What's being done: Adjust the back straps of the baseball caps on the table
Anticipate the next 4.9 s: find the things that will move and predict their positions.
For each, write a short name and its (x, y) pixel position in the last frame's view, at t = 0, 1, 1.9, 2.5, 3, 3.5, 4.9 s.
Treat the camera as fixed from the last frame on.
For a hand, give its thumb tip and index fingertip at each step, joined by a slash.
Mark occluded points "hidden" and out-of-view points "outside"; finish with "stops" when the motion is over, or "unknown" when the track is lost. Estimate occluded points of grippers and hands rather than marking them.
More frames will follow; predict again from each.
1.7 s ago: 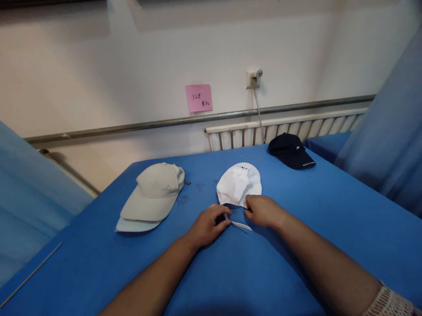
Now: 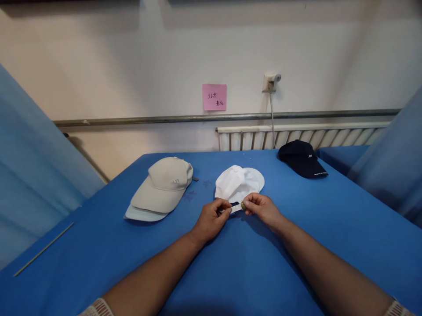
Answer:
left hand: (231, 210)/(232, 209) (232, 211)/(232, 210) (235, 214)/(238, 211) (237, 217)/(237, 213) (234, 214)/(235, 209) (231, 211)/(233, 206) (233, 209)/(236, 206)

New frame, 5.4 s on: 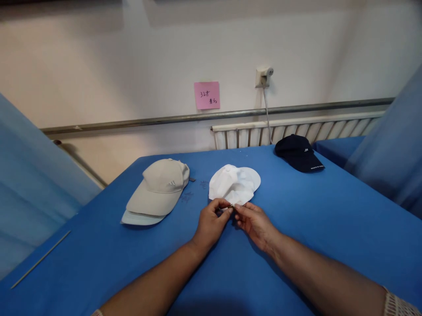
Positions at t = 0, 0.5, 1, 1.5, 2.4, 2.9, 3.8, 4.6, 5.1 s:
white baseball cap with CK logo: (233, 183) (234, 183) (234, 185) (235, 186) (236, 187) (235, 187) (235, 187) (234, 188) (234, 192)
left hand: (231, 209)/(230, 207) (230, 211)/(231, 201) (235, 211)/(233, 208) (237, 216)/(237, 211) (238, 215)/(236, 213) (239, 214)/(235, 214) (235, 212)/(232, 210) (232, 212)/(232, 213) (215, 202)/(215, 196)
right hand: (235, 205)/(236, 206) (236, 204)/(236, 206) (236, 204)/(236, 208) (237, 201)/(235, 208) (239, 209)/(239, 209) (238, 209)/(238, 210) (236, 207)/(237, 212) (235, 205)/(236, 208) (247, 202)/(251, 202)

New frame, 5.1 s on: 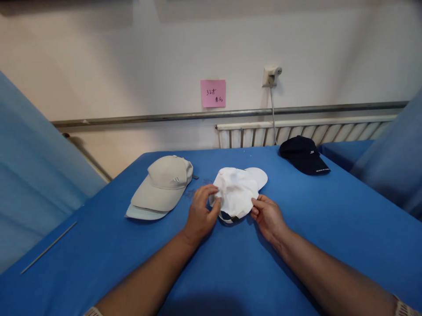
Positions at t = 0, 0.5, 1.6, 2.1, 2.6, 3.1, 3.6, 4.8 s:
white baseball cap with CK logo: (238, 190) (240, 190) (240, 209) (239, 209) (242, 206) (244, 205) (247, 204) (363, 200)
left hand: (219, 200)/(219, 194) (216, 197)/(216, 198) (210, 192)/(210, 194) (209, 191)/(209, 193) (210, 192)/(210, 197) (211, 194)/(212, 196) (213, 195)/(213, 195) (210, 195)/(210, 199)
right hand: (251, 201)/(254, 201) (258, 197)/(262, 189) (243, 219)/(241, 222) (249, 206)/(248, 205) (258, 195)/(258, 197) (251, 197)/(253, 203) (279, 194)/(284, 199) (400, 235)/(412, 237)

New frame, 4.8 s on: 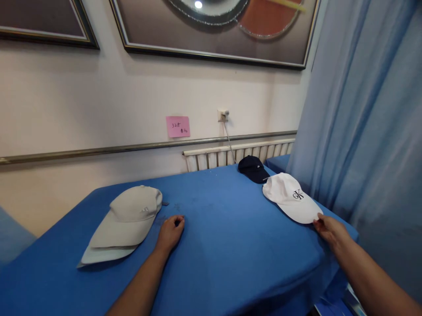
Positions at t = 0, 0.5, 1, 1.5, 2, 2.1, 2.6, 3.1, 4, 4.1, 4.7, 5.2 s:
beige baseball cap: (129, 215) (129, 215) (129, 215) (129, 215) (139, 212) (144, 208) (180, 203) (201, 220) (208, 206) (208, 205) (203, 201) (202, 203)
left hand: (184, 220)/(185, 224) (185, 222)/(186, 225) (185, 227)/(186, 228) (137, 220)/(129, 214) (133, 221)/(114, 216) (140, 217)/(124, 208) (157, 219)/(155, 217) (194, 172)/(193, 170) (200, 217)/(198, 211) (204, 219)/(201, 213) (185, 212)/(184, 209) (177, 214)/(177, 210)

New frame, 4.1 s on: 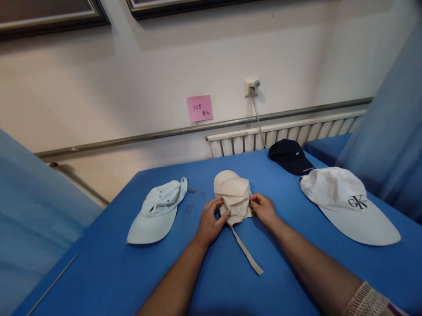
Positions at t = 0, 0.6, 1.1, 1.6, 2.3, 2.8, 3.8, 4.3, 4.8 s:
beige baseball cap: (233, 196) (227, 191) (226, 193) (223, 193) (221, 193) (223, 194) (224, 196) stops
left hand: (228, 212)/(225, 204) (209, 202)/(208, 198) (201, 203)/(201, 199) (232, 218)/(234, 210) (233, 215)/(236, 213) (234, 218)/(235, 216) (224, 243)/(228, 242) (229, 238)/(230, 241) (202, 215)/(203, 217)
right hand: (250, 202)/(250, 202) (247, 205)/(247, 205) (240, 212)/(241, 214) (241, 207)/(242, 209) (237, 218)/(236, 211) (239, 221)/(234, 216) (241, 220)/(237, 215) (240, 221)/(236, 216) (240, 222)/(237, 219)

